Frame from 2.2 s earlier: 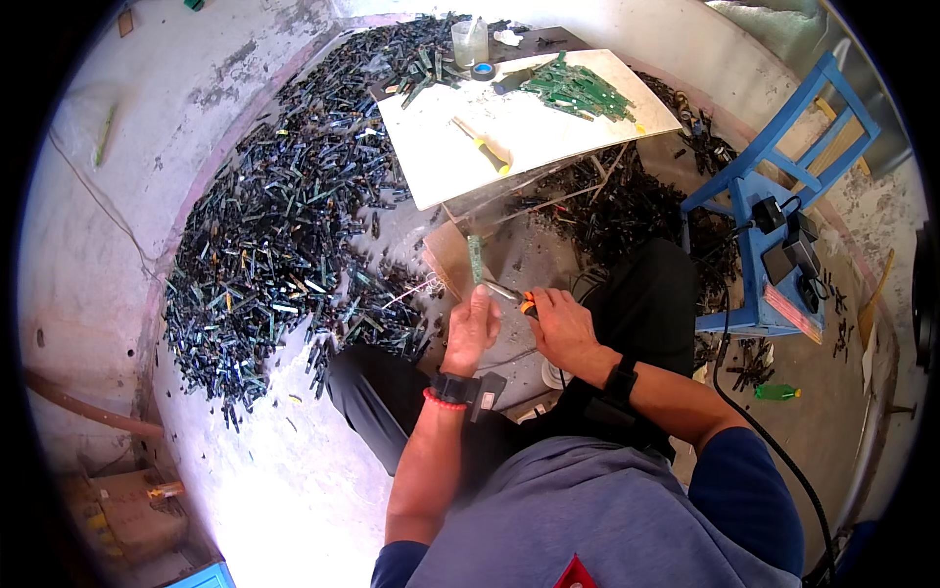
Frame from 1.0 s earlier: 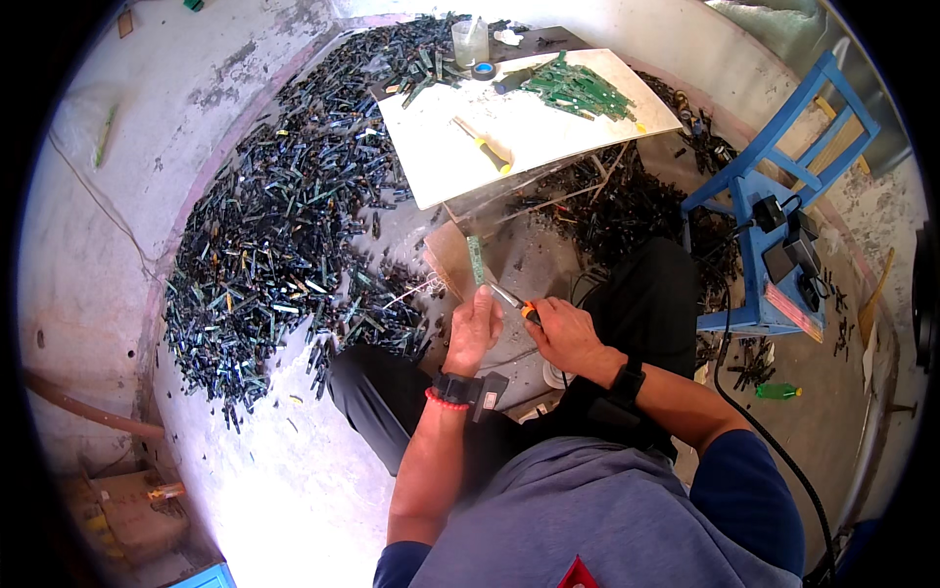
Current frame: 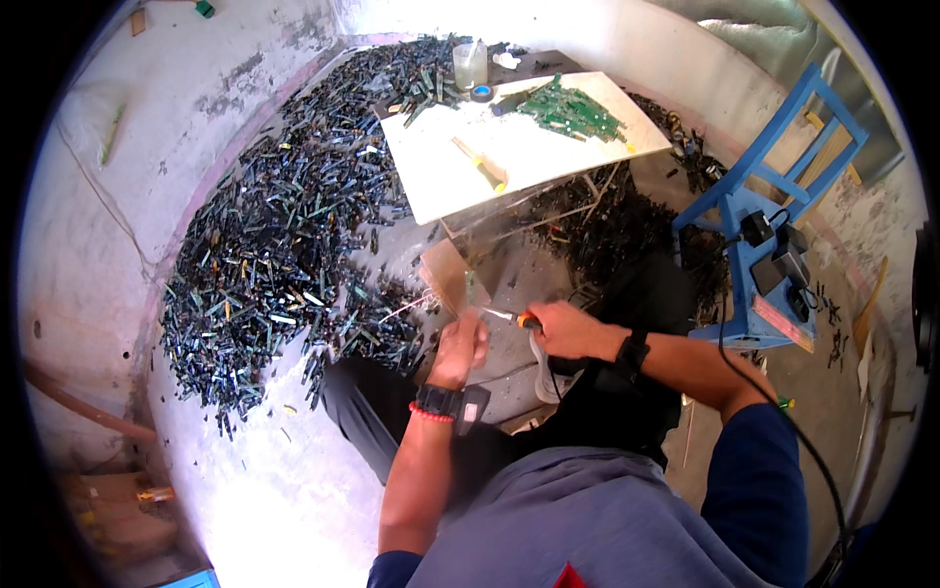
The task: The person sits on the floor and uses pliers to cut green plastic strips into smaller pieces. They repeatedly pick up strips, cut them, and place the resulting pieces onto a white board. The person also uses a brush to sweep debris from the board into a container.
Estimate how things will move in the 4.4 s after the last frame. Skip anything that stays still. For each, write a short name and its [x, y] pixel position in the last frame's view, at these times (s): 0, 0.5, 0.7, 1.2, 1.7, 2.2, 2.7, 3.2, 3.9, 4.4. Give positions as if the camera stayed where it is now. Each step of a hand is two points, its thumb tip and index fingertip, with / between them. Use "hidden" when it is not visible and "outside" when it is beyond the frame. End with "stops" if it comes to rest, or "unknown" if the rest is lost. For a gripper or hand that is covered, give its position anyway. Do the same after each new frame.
orange and black pliers: [524, 319] [568, 200] [567, 172] [537, 148] stops
green circuit board strip: [470, 288] [470, 292] [474, 286] [460, 227] [451, 219] [456, 213] [454, 214] [445, 210] stops
pale green toothbrush: [472, 53] [472, 53] [472, 53] [472, 53] [472, 53] [486, 52] [484, 39] [480, 52] [478, 224] [479, 216]
left hand: [472, 310]/[480, 339] [469, 315]/[483, 343] [475, 310]/[490, 338] [457, 249]/[473, 280] [452, 240]/[466, 271] [453, 235]/[468, 267] [451, 238]/[465, 267] [437, 235]/[451, 262] unknown
right hand: [534, 331]/[533, 325] [563, 222]/[570, 211] [564, 189]/[578, 178] [538, 163]/[549, 151] [484, 56]/[502, 46] [507, 46]/[507, 47] [503, 59]/[500, 71] [506, 79]/[506, 87] [516, 231]/[521, 239] [514, 225]/[518, 231]

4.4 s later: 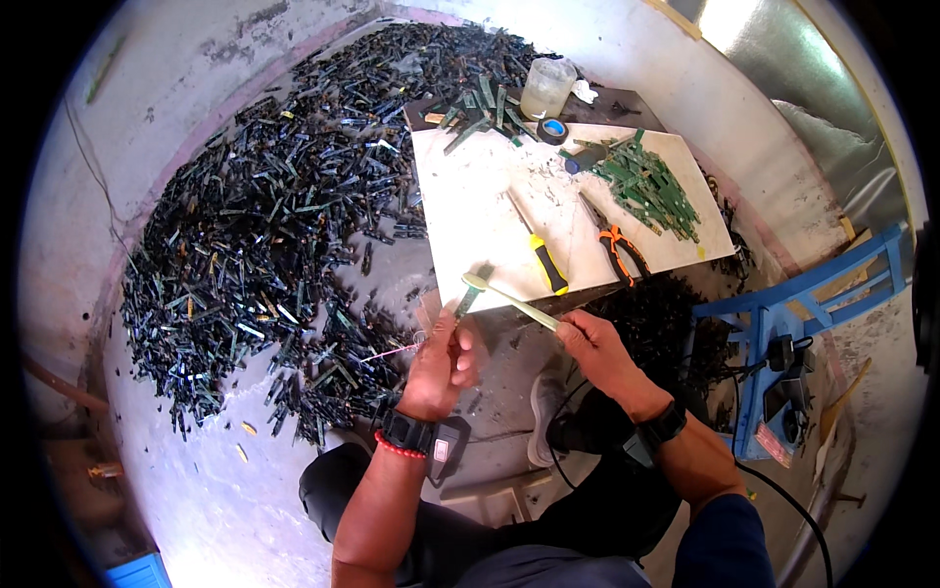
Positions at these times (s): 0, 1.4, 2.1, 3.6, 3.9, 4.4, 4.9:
green circuit board strip: [473, 291] [467, 283] [474, 288] [483, 288] [498, 303] [468, 306] [454, 321]
pale green toothbrush: [521, 306] [515, 312] [524, 311] [525, 292] [511, 259] [474, 263] [446, 290]
left hand: [444, 311]/[463, 345] [440, 310]/[454, 338] [453, 318]/[461, 345] [461, 316]/[473, 343] [470, 318]/[485, 348] [489, 332]/[505, 362] [506, 344]/[511, 370]
right hand: [562, 329]/[561, 333] [562, 331]/[561, 339] [575, 322]/[573, 332] [560, 327]/[558, 350] [519, 311]/[518, 314] [489, 315]/[491, 319] [477, 325]/[479, 323]

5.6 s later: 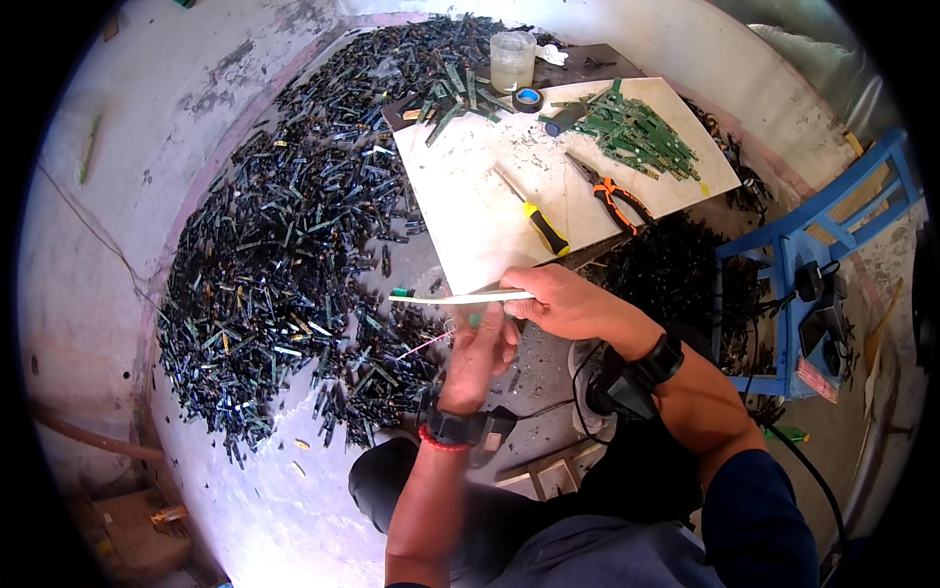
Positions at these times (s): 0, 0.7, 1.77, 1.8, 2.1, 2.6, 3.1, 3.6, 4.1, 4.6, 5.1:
green circuit board strip: [476, 315] [473, 276] [469, 273] [469, 271] [470, 273] [468, 277] [469, 277] [468, 272] [476, 276] [478, 273] [469, 265]
pale green toothbrush: [464, 298] [528, 191] [543, 250] [543, 247] [530, 274] [520, 284] [532, 272] [534, 260] [528, 269] [521, 280] [529, 281]
left hand: [496, 307]/[509, 338] [442, 295]/[460, 320] [443, 293]/[461, 321] [443, 293]/[461, 320] [443, 292]/[462, 318] [443, 294]/[464, 315] [447, 293]/[465, 315] [444, 292]/[461, 315] [453, 292]/[466, 315] stops
right hand: [510, 307]/[509, 295] [549, 238]/[559, 246] [573, 278]/[574, 283] [577, 271]/[578, 277] [565, 284]/[567, 290] [555, 298]/[557, 304] [561, 294]/[562, 299] [571, 279]/[567, 286] [567, 288]/[565, 293] [561, 299]/[564, 303] [564, 297]/[562, 298]

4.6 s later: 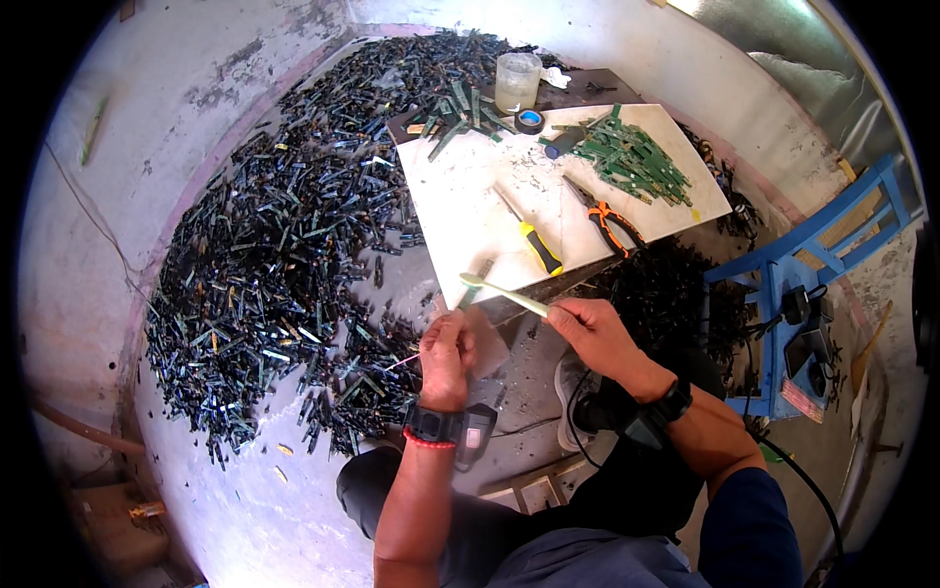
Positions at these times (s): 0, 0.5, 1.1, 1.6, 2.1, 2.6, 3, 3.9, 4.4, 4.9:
green circuit board strip: [473, 288] [464, 281] [466, 278] [465, 280] [464, 279] [465, 284] [480, 282] [492, 308] [652, 182] hidden
pale green toothbrush: [514, 297] [523, 298] [528, 259] [535, 255] [535, 251] [579, 148] [560, 61] [530, 69] stops
left hand: [456, 312]/[462, 330] [451, 308]/[464, 328] [452, 310]/[467, 327] [450, 310]/[465, 329] [451, 311]/[463, 330] [447, 316]/[461, 334] [457, 315]/[471, 333] [468, 326]/[478, 349] [478, 323]/[492, 351] [526, 367]/[523, 390]
right hand: [552, 317]/[555, 321] [556, 315]/[553, 316] [562, 283]/[565, 292] [568, 280]/[571, 286] [567, 274]/[570, 286] [606, 189]/[593, 179] [573, 69]/[567, 76] [508, 273]/[508, 278] [677, 166]/[666, 172] [644, 197]/[639, 197]

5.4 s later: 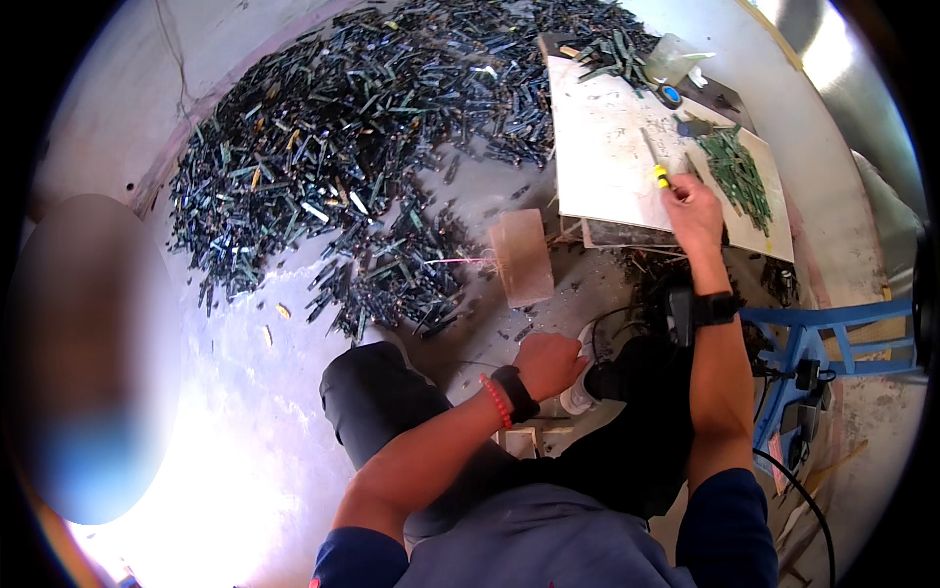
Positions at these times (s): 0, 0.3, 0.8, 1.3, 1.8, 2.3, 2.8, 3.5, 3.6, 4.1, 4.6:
black strip with circuit board: hidden hidden hidden hidden hidden [490, 312] [550, 301] [551, 386] [560, 389] [586, 371] [585, 370]
yellow and black screwdriver: [661, 173] [650, 144] [664, 166] stops
left hand: [587, 360]/[566, 361] [580, 367]/[561, 367] [557, 340]/[540, 343] [544, 315]/[531, 327] [532, 300]/[519, 308] [556, 320]/[542, 321] [499, 331]/[487, 342] [519, 367]/[526, 386] [535, 381]/[536, 408] [561, 385]/[559, 411] [564, 386]/[562, 407]
right hand: [666, 191]/[669, 185] [649, 166]/[651, 159] [502, 292]/[504, 295] [472, 316]/[462, 298] [462, 311]/[460, 304] [495, 337]/[490, 320] [579, 320]/[573, 300] [593, 392]/[584, 382] [594, 392]/[585, 380] [616, 368]/[609, 349] [612, 360]/[602, 349]

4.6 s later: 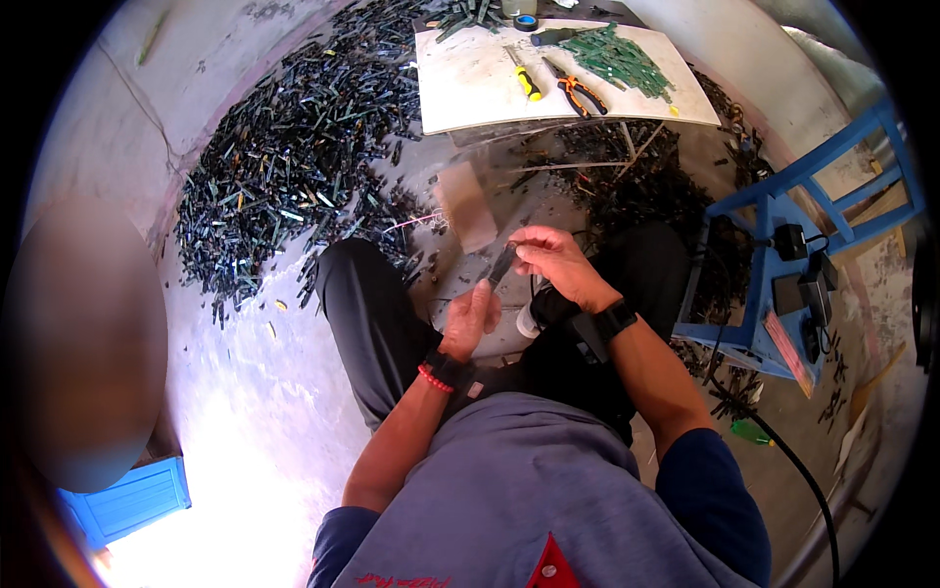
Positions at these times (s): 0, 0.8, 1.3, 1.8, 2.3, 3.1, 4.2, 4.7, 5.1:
orange and black pliers: [570, 84] [570, 84] [570, 84] [570, 84] [573, 88] [560, 193] [538, 265] [521, 304] [515, 302]
black strip with circuit board: [501, 266] [507, 272] [493, 289] [484, 281] [479, 284] [476, 279] stops
right hand: [522, 250]/[512, 243] [523, 245]/[518, 242] [506, 270]/[499, 269] [552, 180]/[554, 177] [569, 107]/[590, 89] [571, 228]/[549, 205] [535, 294]/[523, 278] [533, 330]/[530, 312] [529, 329]/[528, 307]

